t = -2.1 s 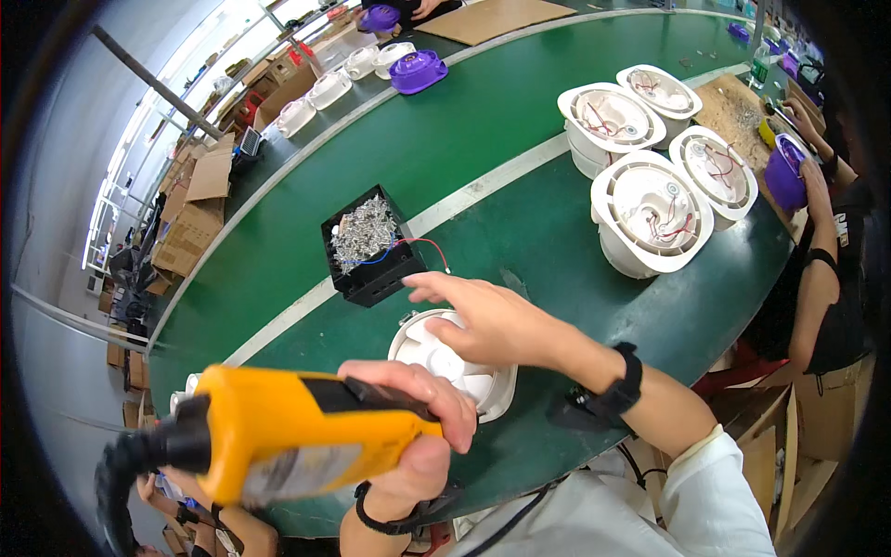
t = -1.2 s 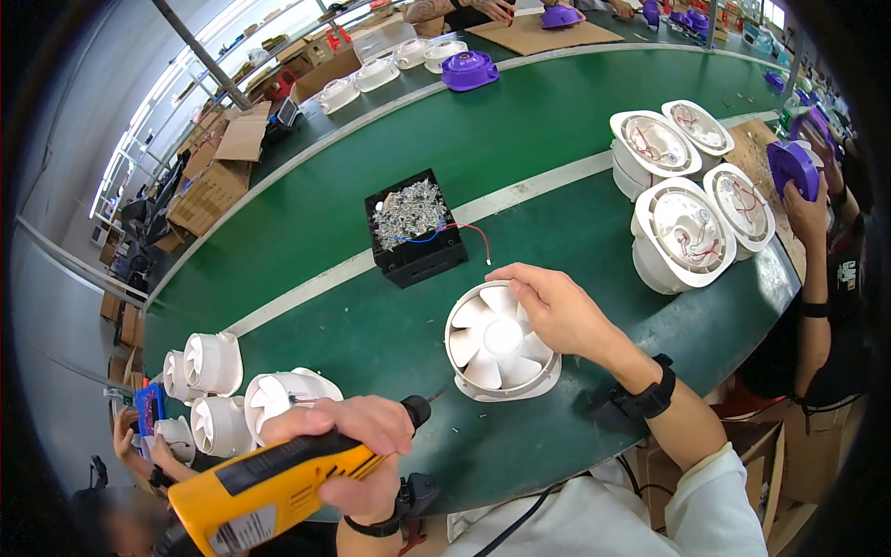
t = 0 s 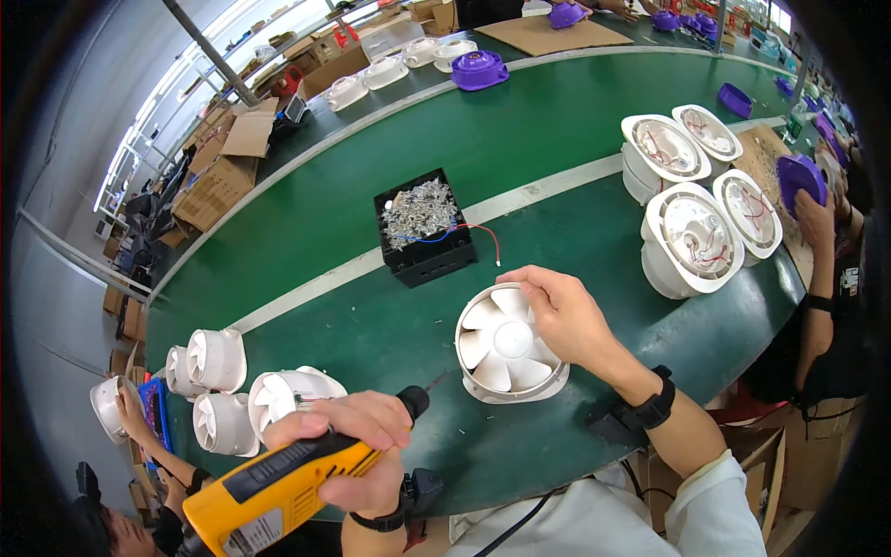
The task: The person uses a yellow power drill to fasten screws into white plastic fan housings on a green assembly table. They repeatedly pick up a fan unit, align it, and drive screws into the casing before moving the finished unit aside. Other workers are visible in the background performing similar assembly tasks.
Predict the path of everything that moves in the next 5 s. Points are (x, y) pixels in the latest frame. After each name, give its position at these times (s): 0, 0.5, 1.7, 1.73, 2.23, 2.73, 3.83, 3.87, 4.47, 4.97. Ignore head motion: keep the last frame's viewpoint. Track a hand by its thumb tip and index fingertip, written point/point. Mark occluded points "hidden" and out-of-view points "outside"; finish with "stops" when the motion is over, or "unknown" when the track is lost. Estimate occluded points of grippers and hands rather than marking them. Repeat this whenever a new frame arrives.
yellow power drill: (290, 487) (296, 481) (277, 518) (278, 521) (356, 505) (388, 464) (291, 462) (284, 467) (288, 425) (386, 497)
left hand: (327, 502)/(314, 412) (326, 501)/(316, 413) (268, 555)/(260, 481) outside/(259, 486) (411, 540)/(416, 434) (458, 498)/(444, 395) (353, 470)/(349, 377) (335, 484)/(335, 383) (332, 442)/(343, 356) (471, 539)/(456, 414)
right hand: (531, 286)/(512, 283) (533, 286)/(515, 284) (449, 369)/(439, 346) (454, 351)/(443, 327) (520, 297)/(512, 296) (519, 300)/(512, 302) (505, 290)/(499, 293) (506, 289)/(500, 292) (505, 288)/(500, 292) (506, 291)/(486, 294)

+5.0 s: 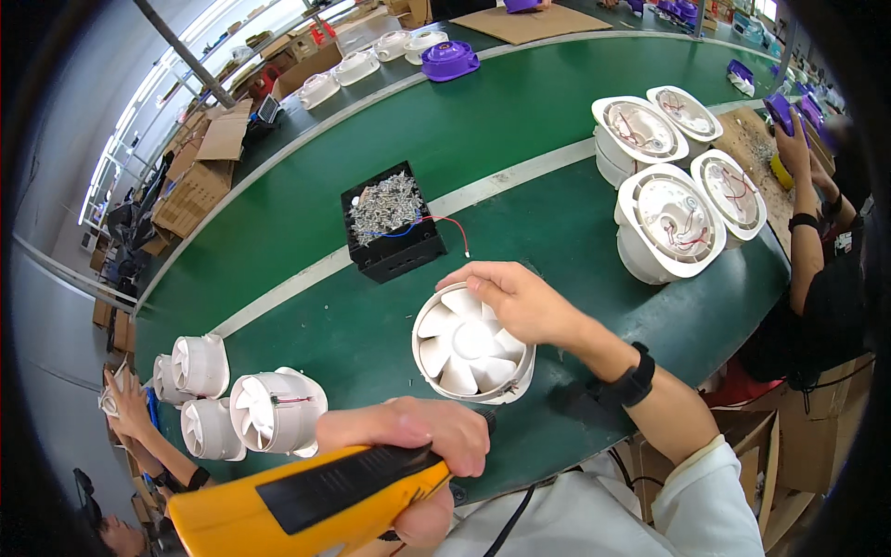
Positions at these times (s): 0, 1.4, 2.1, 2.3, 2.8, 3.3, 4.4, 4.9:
yellow power drill: (323, 501) (399, 467) (264, 437) (298, 387) (270, 369) (226, 411) (130, 493) (352, 328)
left hand: (407, 548)/(395, 418) (508, 484)/(462, 389) (318, 442)/(313, 363) (351, 388)/(345, 333) (323, 368)/(315, 308) (278, 380)/(276, 315) (120, 514)/(114, 432) (395, 363)/(372, 334)
right hand: (468, 283)/(449, 287) (474, 293)/(457, 293) (490, 285)/(474, 258) (452, 329)/(450, 270) (450, 339)/(442, 275) (456, 337)/(446, 274) (496, 292)/(495, 274) (496, 268)/(507, 274)

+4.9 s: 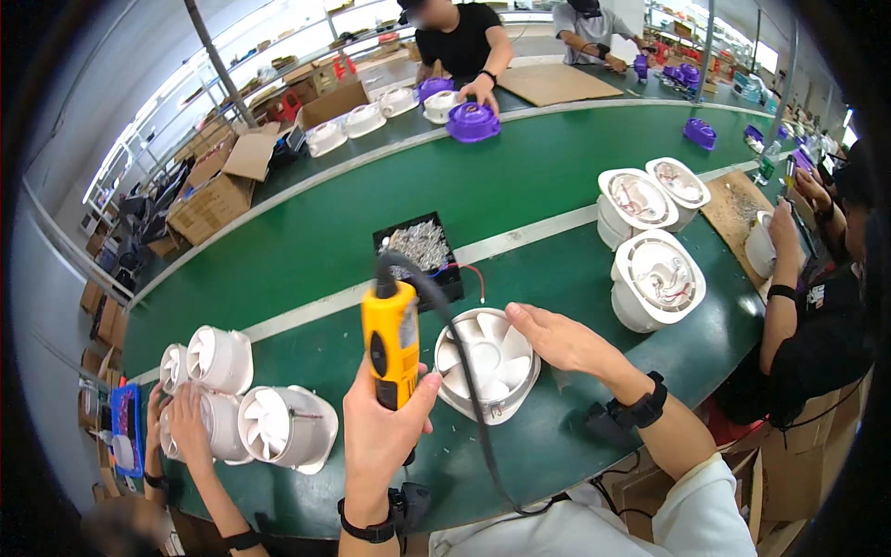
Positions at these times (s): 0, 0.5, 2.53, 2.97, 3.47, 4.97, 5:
yellow power drill: (394, 348) (424, 339) (309, 458) (310, 519) (328, 542) (314, 410) (314, 413)
white plastic fan housing: (487, 363) (486, 366) (598, 307) (633, 297) stops
white plastic fan housing: (287, 427) (287, 427) (287, 427) (287, 427) (284, 429) (490, 386) (490, 386)
left hand: (431, 380)/(410, 355) (447, 371)/(431, 350) (369, 436)/(329, 389) (373, 511)/(328, 451) outside/(325, 538) (379, 407)/(362, 365) (380, 410)/(363, 368)
right hand: (517, 310)/(520, 318) (512, 307)/(504, 333) (607, 358)/(593, 320) (572, 393)/(568, 338) (284, 400)/(288, 388) (487, 348)/(468, 341) (489, 349)/(468, 342)

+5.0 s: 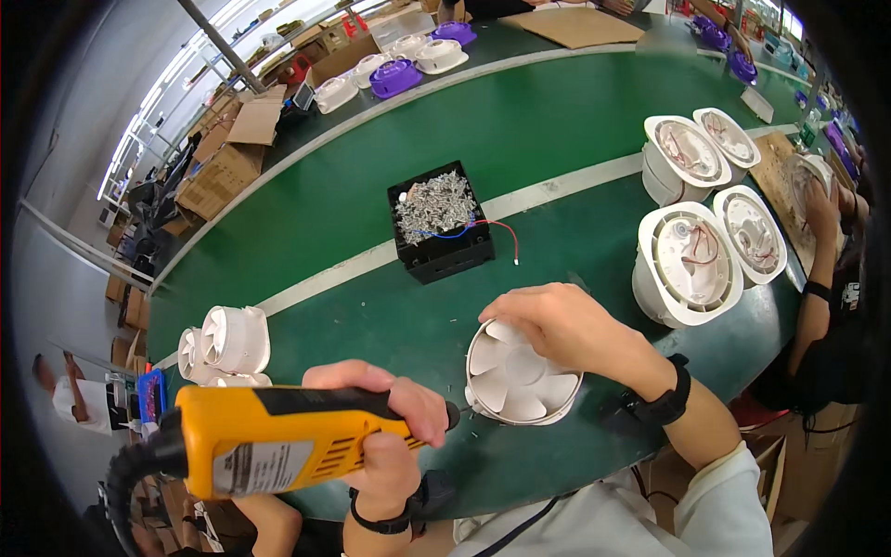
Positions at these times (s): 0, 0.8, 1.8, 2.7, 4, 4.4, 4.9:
yellow power drill: (299, 439) (324, 460) (278, 457) (300, 491) (302, 434) (273, 440) (292, 497)
white plastic fan housing: (523, 370) (525, 367) (519, 370) (527, 343) (530, 355) (528, 354) (536, 372)
left hand: (377, 442)/(364, 369) (430, 464)/(389, 388) (357, 438)/(335, 366) outside/(323, 377) (295, 525)/(364, 354) (269, 526)/(343, 357) outside/(348, 428)
right hand: (522, 323)/(498, 315) (518, 330)/(495, 318) (518, 322)/(495, 315) (539, 284)/(519, 283) (538, 293)/(519, 294) (540, 291)/(520, 291) (527, 302)/(513, 296)

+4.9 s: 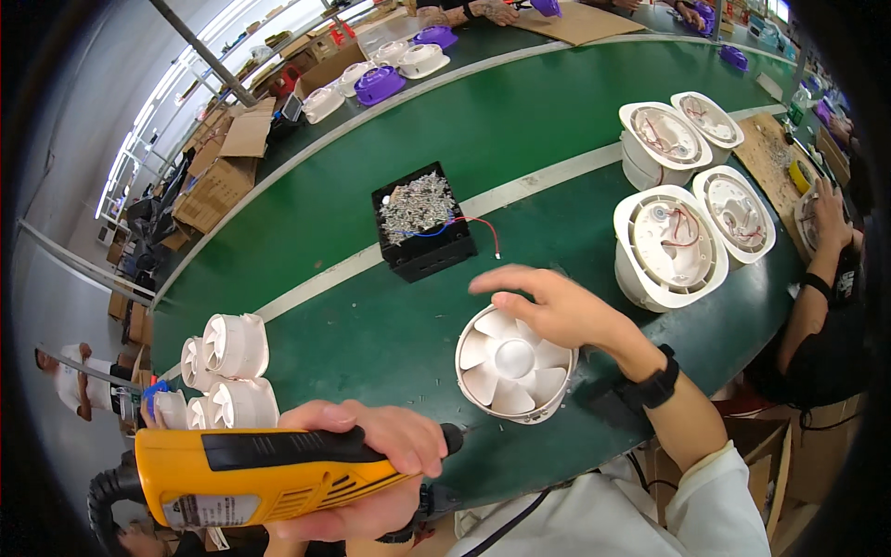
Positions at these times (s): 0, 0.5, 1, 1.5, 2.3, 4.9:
yellow power drill: (271, 473) (324, 494) (329, 468) (324, 465) (280, 433) (325, 420)
white plastic fan housing: (515, 362) (494, 354) (493, 354) (491, 354) (493, 351) (493, 328)
left hand: (267, 539)/(321, 410) outside/(376, 409) (335, 538)/(383, 382) (341, 547)/(399, 399) (276, 514)/(320, 370) (336, 514)/(386, 340)
right hand: (502, 294)/(489, 290) (506, 287)/(490, 293) (503, 288)/(488, 294) (501, 287)/(488, 294) (510, 279)/(496, 285) (519, 284)/(502, 273)

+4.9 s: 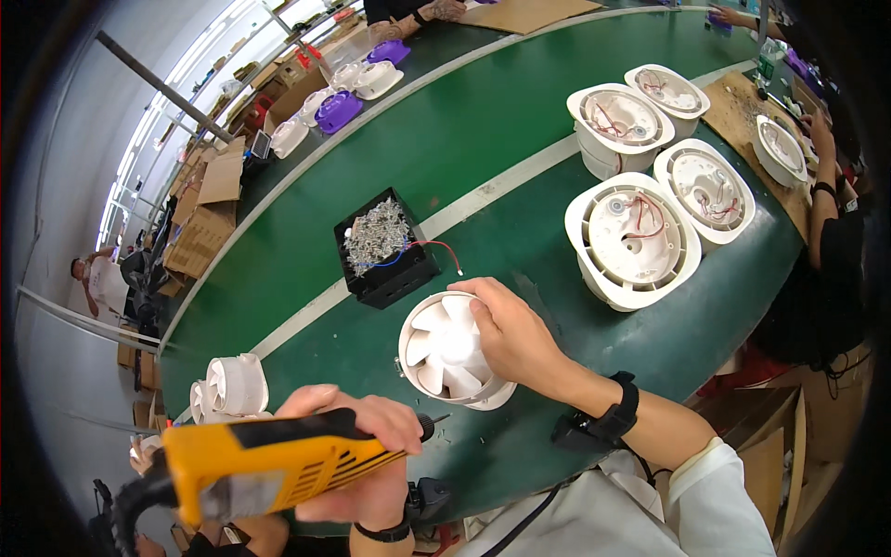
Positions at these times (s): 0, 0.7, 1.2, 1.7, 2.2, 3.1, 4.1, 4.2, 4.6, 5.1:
yellow power drill: (281, 460) (235, 429) (224, 448) (311, 366) (258, 491) (257, 516) outside outside (273, 553) (257, 528)
white plastic fan housing: (457, 350) (459, 349) (457, 349) (458, 345) (472, 290) (500, 213) (512, 194) stops
white plastic fan housing: (249, 449) (249, 449) (249, 449) (249, 449) (249, 449) (249, 449) (246, 451) (250, 449) (287, 394) (502, 387)
left hand: (297, 533)/(330, 386) (248, 467)/(264, 344) (245, 464)/(246, 379) (357, 386)/(324, 357) (288, 469)/(255, 431) (298, 510)/(256, 462) outside/(264, 546) outside/(264, 550) outside/(257, 541) (288, 533)/(266, 484)
right hand: (475, 303)/(459, 294) (482, 299)/(464, 290) (491, 305)/(509, 274) (481, 316)/(499, 277) (529, 345)/(482, 319) (551, 240)/(535, 195) (269, 454)/(251, 450) (272, 454)/(258, 450) (349, 425)/(343, 411) (538, 445)/(539, 432)

